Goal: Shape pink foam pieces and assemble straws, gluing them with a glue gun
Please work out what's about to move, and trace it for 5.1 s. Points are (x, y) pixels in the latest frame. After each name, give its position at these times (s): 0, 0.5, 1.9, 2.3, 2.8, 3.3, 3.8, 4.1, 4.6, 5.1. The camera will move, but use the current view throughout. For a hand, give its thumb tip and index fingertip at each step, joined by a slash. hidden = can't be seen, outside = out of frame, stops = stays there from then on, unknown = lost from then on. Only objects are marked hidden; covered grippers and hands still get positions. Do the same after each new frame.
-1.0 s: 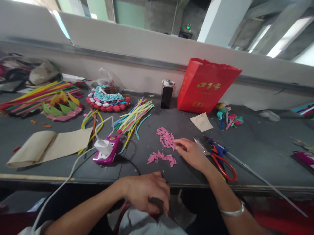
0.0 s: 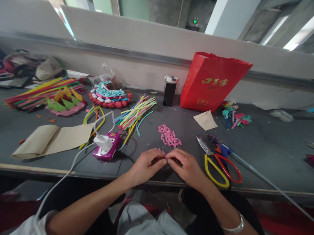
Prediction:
small pink foam piece: (165, 157) (176, 158) (176, 144) hidden hidden hidden hidden hidden hidden hidden
small pink foam piece: hidden hidden hidden (172, 155) (166, 157) (164, 156) hidden hidden hidden hidden
left hand: (166, 160)/(167, 161) (165, 158)/(162, 164) (175, 203)/(165, 199) (169, 182)/(168, 183) (163, 157)/(165, 159) (161, 158)/(163, 163) (156, 162)/(155, 169) (161, 172)/(162, 179) (154, 149)/(153, 154) (149, 152)/(153, 153)
right hand: (170, 160)/(166, 161) (178, 158)/(177, 162) (181, 147)/(176, 144) (175, 153)/(174, 155) (170, 157)/(169, 159) (167, 159)/(165, 159) (175, 184)/(180, 187) (171, 182)/(170, 176) (180, 145)/(176, 141) (165, 154)/(162, 154)

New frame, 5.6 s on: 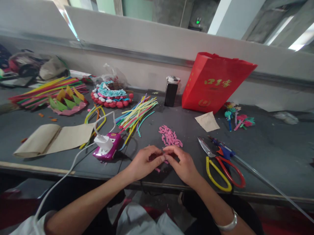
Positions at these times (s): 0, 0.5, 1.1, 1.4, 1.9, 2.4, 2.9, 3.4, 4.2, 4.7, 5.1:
small pink foam piece: (164, 155) (163, 161) (164, 155) (171, 150) (172, 149) hidden hidden hidden hidden hidden hidden
small pink foam piece: hidden hidden hidden hidden hidden hidden (160, 154) (156, 149) (162, 147) (159, 154) (176, 146)
left hand: (163, 157)/(163, 158) (166, 161)/(162, 167) (163, 155)/(161, 161) (161, 154)/(160, 160) (163, 177)/(161, 182) (147, 209)/(146, 204) (157, 156)/(159, 156) (156, 148)/(155, 151) (153, 152)/(155, 152) (158, 154)/(158, 157) (152, 149)/(150, 154)
right hand: (166, 156)/(163, 153) (164, 161)/(167, 159) (167, 156)/(165, 155) (174, 151)/(173, 153) (179, 155)/(174, 152) (171, 193)/(165, 195) (169, 169)/(164, 170) (163, 156)/(160, 148) (165, 149)/(165, 149) (161, 155)/(160, 156) (176, 146)/(176, 147)

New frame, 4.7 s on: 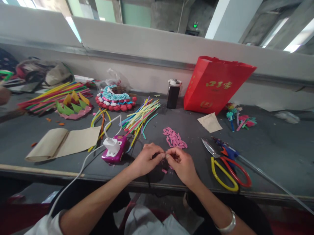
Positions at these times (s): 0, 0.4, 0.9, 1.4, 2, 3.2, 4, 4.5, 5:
small pink foam piece: (165, 155) (182, 147) hidden hidden hidden hidden hidden hidden hidden
small pink foam piece: hidden hidden (167, 155) (168, 155) (177, 151) hidden hidden hidden hidden
small pink foam piece: hidden hidden hidden hidden hidden (170, 164) (168, 162) (183, 148) (183, 142)
left hand: (165, 155)/(165, 158) (159, 150)/(157, 155) (166, 150)/(164, 151) (169, 153)/(167, 156) (167, 154)/(164, 159) (174, 165)/(169, 172) (172, 163)/(166, 168) (173, 197)/(170, 203) (173, 216)/(173, 214)
right hand: (167, 156)/(166, 157) (182, 146)/(182, 147) (172, 156)/(172, 158) (171, 156)/(170, 158) (179, 151)/(178, 153) (174, 165)/(172, 167) (171, 162)/(169, 163) (185, 146)/(182, 149) (187, 140)/(184, 139)

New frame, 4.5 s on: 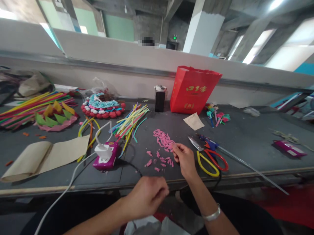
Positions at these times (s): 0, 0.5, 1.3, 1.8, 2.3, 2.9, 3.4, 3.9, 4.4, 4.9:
small pink foam piece: hidden hidden (156, 153) (161, 162) (162, 162) (162, 161) (174, 160) (174, 159) (166, 163) (166, 166)
left hand: (166, 191)/(164, 197) (169, 212)/(168, 210) (164, 190)/(170, 187) (158, 166)/(162, 166) (155, 162)/(156, 166) (161, 161)/(160, 168) (165, 162)/(162, 172) (163, 162)/(162, 169) (164, 163)/(162, 169) (164, 166)/(162, 173)
right hand: (173, 144)/(172, 147) (175, 139)/(172, 138) (160, 153)/(159, 157) (163, 167)/(162, 171) (169, 171)/(170, 177) (165, 165)/(164, 168) (177, 159)/(176, 164) (175, 159)/(175, 164) (168, 165)/(167, 169) (168, 168)/(168, 172)

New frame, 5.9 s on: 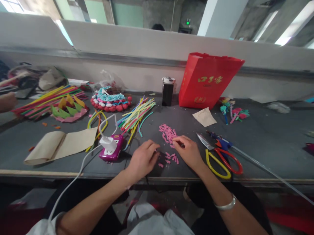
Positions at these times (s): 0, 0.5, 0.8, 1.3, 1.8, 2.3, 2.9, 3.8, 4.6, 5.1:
small pink foam piece: hidden hidden (160, 148) (161, 150) (177, 136) hidden hidden hidden hidden hidden
left hand: (159, 154)/(162, 151) (156, 147)/(157, 151) (159, 148)/(158, 151) (160, 150)/(161, 155) (157, 146)/(156, 147) (154, 139)/(159, 144) (161, 152)/(162, 146) (160, 148)/(159, 149) stops
right hand: (175, 143)/(172, 143) (171, 147)/(167, 146) (164, 151)/(161, 148) (163, 151)/(162, 153) (180, 137)/(177, 136) (172, 143)/(168, 143) (162, 152)/(161, 155) (165, 148)/(163, 152) (164, 153)/(163, 156) (161, 155)/(163, 155)

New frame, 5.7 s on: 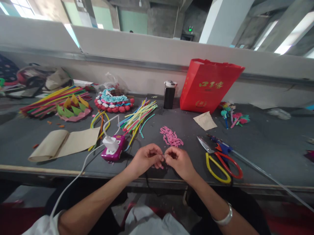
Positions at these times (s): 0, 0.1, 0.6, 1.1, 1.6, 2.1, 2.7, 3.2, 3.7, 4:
small pink foam piece: (163, 156) (163, 154) (163, 156) (173, 146) hidden hidden hidden hidden hidden hidden
small pink foam piece: hidden hidden hidden hidden (170, 164) (163, 171) (171, 193) (177, 195) (173, 214) (168, 212)
left hand: (165, 156)/(161, 154) (163, 154)/(159, 153) (164, 155)/(162, 156) (163, 158)/(160, 158) (167, 215)/(172, 217) (158, 190)/(160, 184) (169, 196)/(167, 200) (151, 197)/(151, 202) (170, 210)/(167, 220) (162, 203)/(156, 213)
right hand: (166, 157)/(166, 159) (167, 156)/(167, 158) (166, 156)/(166, 158) (175, 147)/(175, 150) (172, 159)/(170, 160) (167, 172)/(166, 176) (178, 192)/(176, 198) (183, 197)/(183, 204) (177, 214)/(176, 218) (176, 210)/(175, 218)

